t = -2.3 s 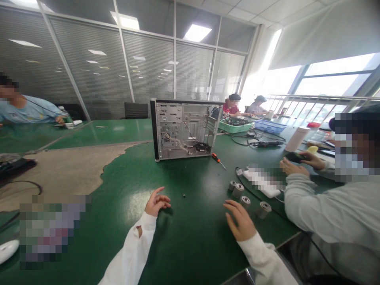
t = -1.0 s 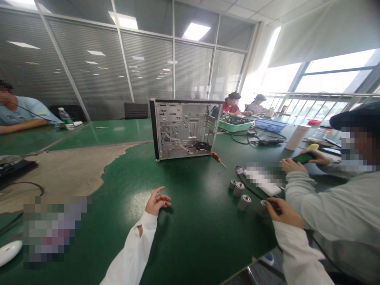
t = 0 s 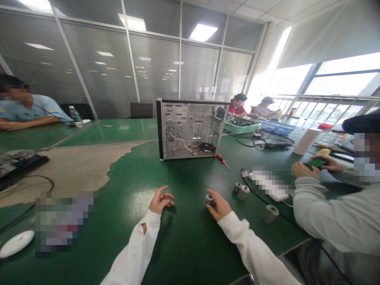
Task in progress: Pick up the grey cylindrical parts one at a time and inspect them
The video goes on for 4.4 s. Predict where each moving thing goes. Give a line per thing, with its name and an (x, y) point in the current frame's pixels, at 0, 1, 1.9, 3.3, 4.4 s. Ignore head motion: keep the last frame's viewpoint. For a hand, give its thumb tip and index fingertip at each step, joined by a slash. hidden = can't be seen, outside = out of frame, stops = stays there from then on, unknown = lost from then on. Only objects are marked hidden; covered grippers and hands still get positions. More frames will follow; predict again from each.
grey metal cylinder: (210, 199) (172, 192) (161, 192) (169, 193) (173, 196)
left hand: (169, 201)/(167, 188) (170, 201)/(172, 188) (157, 189)/(163, 189) (174, 198)/(164, 186) (169, 200)/(170, 188)
right hand: (211, 205)/(208, 191) (175, 200)/(173, 186) (177, 190)/(175, 187) (174, 195)/(174, 188) (172, 213)/(175, 187)

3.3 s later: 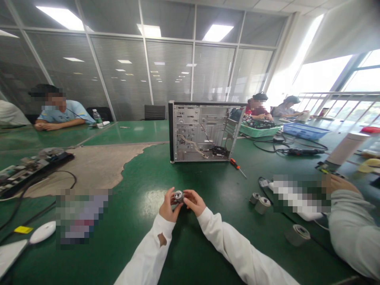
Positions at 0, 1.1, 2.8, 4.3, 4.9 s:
grey metal cylinder: (178, 197) (182, 202) (170, 195) (175, 198) (176, 199)
left hand: (183, 204)/(174, 190) (179, 205)/(180, 193) (166, 192)/(169, 192) (177, 204)/(171, 188) (173, 208)/(172, 189)
right hand: (184, 200)/(184, 193) (181, 220)/(184, 192) (188, 196)/(184, 199) (189, 196)/(188, 196) (196, 201)/(192, 197)

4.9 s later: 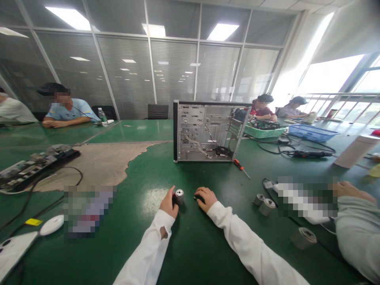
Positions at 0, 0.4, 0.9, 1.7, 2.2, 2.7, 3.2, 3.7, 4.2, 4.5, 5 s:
grey metal cylinder: (179, 197) (179, 197) (187, 205) (239, 217) (277, 226) stops
grey metal cylinder: (303, 238) (303, 238) (303, 238) (303, 238) (303, 238) (303, 238) (303, 238) (303, 238) (298, 236) (205, 205) (186, 195)
left hand: (176, 206)/(175, 188) (177, 205)/(176, 188) (182, 206)/(184, 192) (184, 206)/(186, 193) (183, 205)/(184, 192) (184, 204)/(185, 192) (184, 203)/(185, 192) (184, 204)/(185, 192) (183, 204)/(185, 192) (179, 202)/(181, 191) (182, 201)/(180, 188)
right hand: (200, 200)/(195, 196) (200, 200)/(195, 196) (191, 212)/(186, 197) (263, 231)/(265, 216) (195, 205)/(190, 200) (266, 219)/(261, 213) (285, 221)/(282, 218) (294, 227)/(295, 214) (287, 240)/(285, 220) (205, 213)/(200, 193) (191, 204)/(192, 185)

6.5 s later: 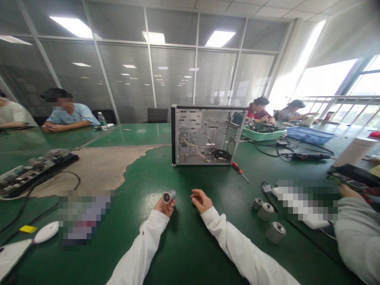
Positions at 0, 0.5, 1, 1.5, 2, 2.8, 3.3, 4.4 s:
grey metal cylinder: (169, 196) (170, 198) (180, 202) (186, 203) (182, 201) (175, 199) (176, 199) (178, 201)
left hand: (166, 194)/(174, 194) (167, 193)/(172, 191) (180, 200)/(174, 192) (186, 209)/(183, 195) (186, 207)/(178, 192) (172, 198)/(175, 192) (173, 195)/(171, 194) (180, 206)/(177, 193)
right hand: (193, 199)/(192, 192) (193, 199)/(192, 192) (192, 201)/(191, 194) (191, 211)/(187, 198) (192, 210)/(187, 196) (192, 207)/(188, 196) (192, 207)/(188, 196) (194, 195)/(192, 194)

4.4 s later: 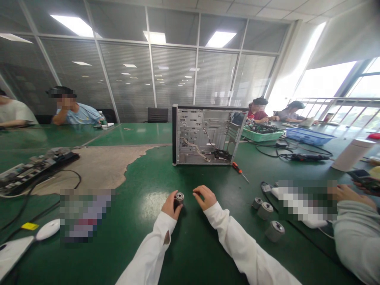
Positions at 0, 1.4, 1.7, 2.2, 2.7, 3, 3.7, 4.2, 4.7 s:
grey metal cylinder: (179, 199) (178, 199) (182, 203) (216, 234) (306, 247) (303, 246) stops
right hand: (195, 194)/(193, 193) (206, 188)/(204, 187) (196, 200)/(193, 195) (216, 245)/(212, 220) (305, 251)/(320, 239) (227, 223)/(220, 211) (252, 229)/(248, 221) (313, 240)/(311, 235) (308, 240)/(307, 234)

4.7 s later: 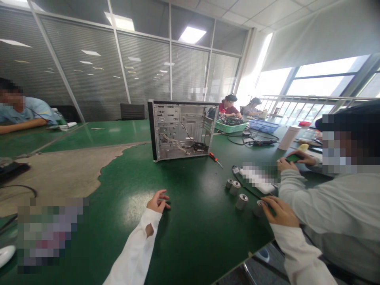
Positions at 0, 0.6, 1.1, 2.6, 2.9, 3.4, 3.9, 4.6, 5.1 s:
grey metal cylinder: (242, 202) (223, 196) (167, 193) (163, 192) (159, 191) (156, 193) (156, 190) (164, 192) (176, 200)
left hand: (165, 200)/(166, 192) (165, 201)/(166, 192) (166, 200)/(160, 186) (162, 194)/(154, 188) (157, 191)/(152, 189) (153, 190)/(158, 191) (152, 192)/(154, 190) (166, 198)/(158, 190) (173, 207)/(180, 205)
right hand: (264, 204)/(263, 200) (222, 200)/(219, 191) (176, 196)/(175, 183) (179, 192)/(176, 186) stops

